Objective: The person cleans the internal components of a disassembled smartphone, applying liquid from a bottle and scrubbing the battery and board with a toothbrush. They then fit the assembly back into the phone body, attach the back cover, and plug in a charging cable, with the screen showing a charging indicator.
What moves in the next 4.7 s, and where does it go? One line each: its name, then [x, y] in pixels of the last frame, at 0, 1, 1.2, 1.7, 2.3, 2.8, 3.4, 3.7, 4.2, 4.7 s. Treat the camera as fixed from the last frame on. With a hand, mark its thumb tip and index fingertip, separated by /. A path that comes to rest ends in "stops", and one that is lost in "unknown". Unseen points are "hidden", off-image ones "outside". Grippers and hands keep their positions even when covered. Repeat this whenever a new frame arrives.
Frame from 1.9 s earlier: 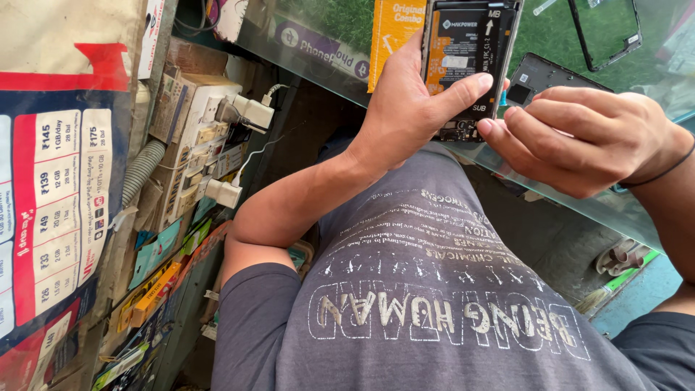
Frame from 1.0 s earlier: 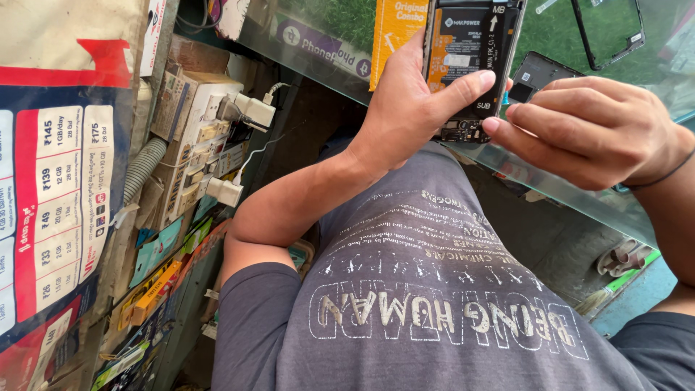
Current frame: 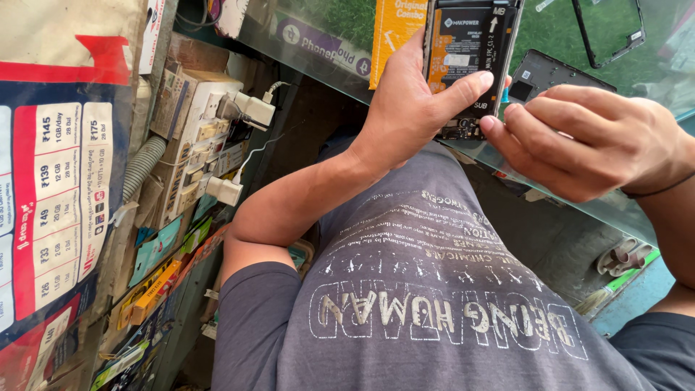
black smartphone: [470, 52] [424, 52] [423, 56] [469, 132] [479, 132] [452, 152] [446, 156] [445, 161] stops
left hand: [486, 79]/[482, 47] [452, 80]/[459, 64] [443, 94]/[419, 58] [445, 135]/[447, 107] [450, 158]/[451, 139] [432, 165]/[428, 146] [434, 168]/[421, 141] [425, 121]/[424, 102] [423, 122]/[424, 110] [430, 123]/[423, 118]
right hand: [510, 131]/[485, 119] [458, 122]/[471, 101] [470, 102]/[481, 94] [487, 129]/[495, 109] [482, 100]/[497, 88] [442, 119]/[459, 96] [431, 133]/[448, 100] [430, 141]/[448, 107] [433, 141]/[452, 112] [432, 141]/[452, 115]

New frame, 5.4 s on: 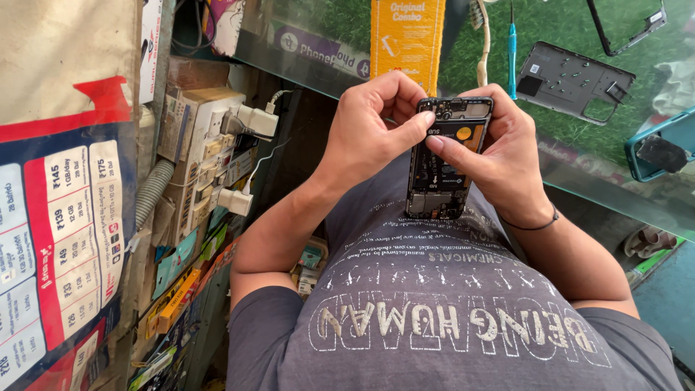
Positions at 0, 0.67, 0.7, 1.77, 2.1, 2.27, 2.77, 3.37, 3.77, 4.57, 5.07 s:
black smartphone: [446, 159] [475, 123] [476, 121] [452, 131] [452, 135] [451, 133] [447, 130] [437, 127] [430, 122] [419, 96] [400, 94]
left hand: [428, 116]/[422, 111] [430, 123]/[434, 103] [433, 136]/[435, 114] [415, 142]/[408, 106] [415, 137]/[408, 111] [413, 136]/[409, 111] [412, 129]/[407, 107] [409, 126]/[403, 99] [407, 118]/[403, 96] [389, 82]/[403, 70] [396, 110]/[378, 80]
right hand: [434, 142]/[453, 109] [462, 117]/[475, 80] [466, 114]/[481, 79] [478, 143]/[501, 114] [474, 143]/[501, 127] [473, 144]/[500, 123] [470, 140]/[487, 119] [464, 142]/[495, 103] [413, 158]/[415, 112] [417, 130]/[413, 82] [405, 125]/[396, 85]

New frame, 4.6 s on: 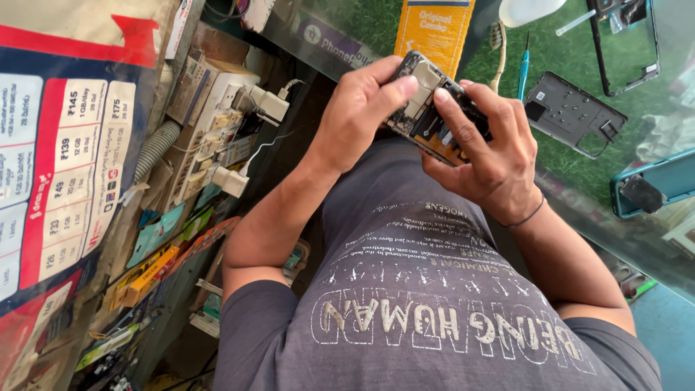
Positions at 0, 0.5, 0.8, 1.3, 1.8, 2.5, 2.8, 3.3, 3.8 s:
black smartphone: [440, 109] [420, 104] [406, 93] [388, 72] [415, 33] [413, 45] [407, 40] [403, 43] [403, 16]
white charging cable with yellow wrap: [293, 83] [293, 83] [293, 83] [293, 83] [293, 83] [289, 92] [288, 96] [306, 158] [299, 165]
left hand: [415, 90]/[429, 81] [413, 118]/[401, 86] [401, 106]/[387, 79] [385, 87]/[368, 62] [238, 148]/[233, 142] [301, 78]/[292, 60] [311, 132]/[303, 128] [343, 231]/[340, 232] [338, 236]/[336, 237]
right hand: [429, 142]/[437, 94] [418, 135]/[419, 94] [414, 125]/[408, 91] [406, 71]/[388, 61] [424, 64]/[428, 57] [405, 47]/[408, 45] [400, 46]/[401, 32] [398, 54]/[396, 42] [400, 41]/[395, 28]

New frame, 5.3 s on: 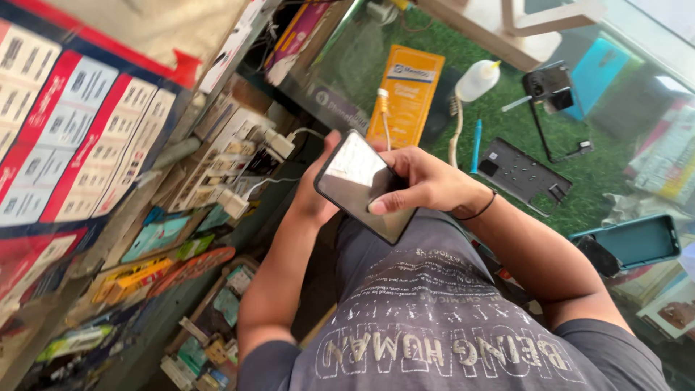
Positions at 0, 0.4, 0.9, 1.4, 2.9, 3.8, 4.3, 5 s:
black smartphone: [365, 187] [378, 189] [459, 57] [420, 58] [416, 80] [426, 94] [425, 107] [417, 111]
white charging cable with yellow wrap: [386, 119] [373, 91] [382, 164] [379, 135] [380, 147] [387, 160] stops
left hand: [331, 138]/[372, 138] [368, 62]/[399, 54] [395, 114]/[402, 121] [388, 115]/[393, 127] [387, 130]/[393, 138] [400, 131]/[402, 119] [388, 131]/[384, 109] [389, 134]/[391, 103]
right hand: [379, 208]/[365, 190] [381, 210]/[367, 186] [467, 34]/[452, 29] [428, 32]/[423, 32] [412, 61]/[421, 49] [414, 102]/[422, 87] [424, 111]/[433, 101] [417, 116]/[446, 95]

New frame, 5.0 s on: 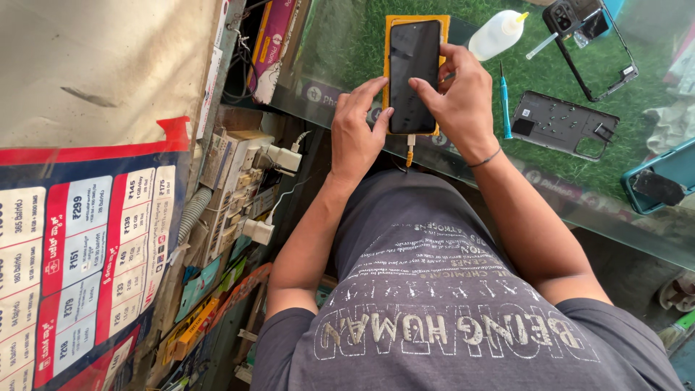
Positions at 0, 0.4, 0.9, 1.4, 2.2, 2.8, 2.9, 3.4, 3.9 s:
left hand: [390, 111]/[384, 77] [390, 112]/[384, 78] [394, 141]/[380, 80] [387, 139]/[383, 85] [386, 138]/[376, 87] [385, 136]/[377, 82] [385, 136]/[377, 81] [383, 136]/[372, 76] [385, 130]/[374, 76]
right hand: [414, 82]/[441, 49] [414, 86]/[443, 53] [415, 143]/[441, 89] [414, 139]/[431, 95] [411, 137]/[425, 93] [411, 138]/[426, 93] [411, 138]/[426, 91] [540, 61]/[542, 44] [553, 41]/[556, 45]

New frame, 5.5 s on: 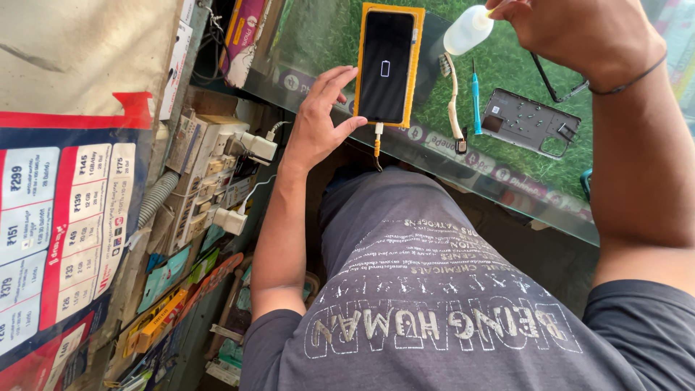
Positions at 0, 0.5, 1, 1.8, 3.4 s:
white squeeze bottle with yellow nozzle: [469, 29] [469, 29] [504, 84] [395, 160] hidden
thin clear nozzle cap: [503, 8] [503, 8] [576, 94] hidden hidden
right hand: [515, 9]/[501, 11] [465, 55]/[488, 17] [485, 108]/[510, 81] [375, 150]/[398, 130] [385, 184]/[390, 178]

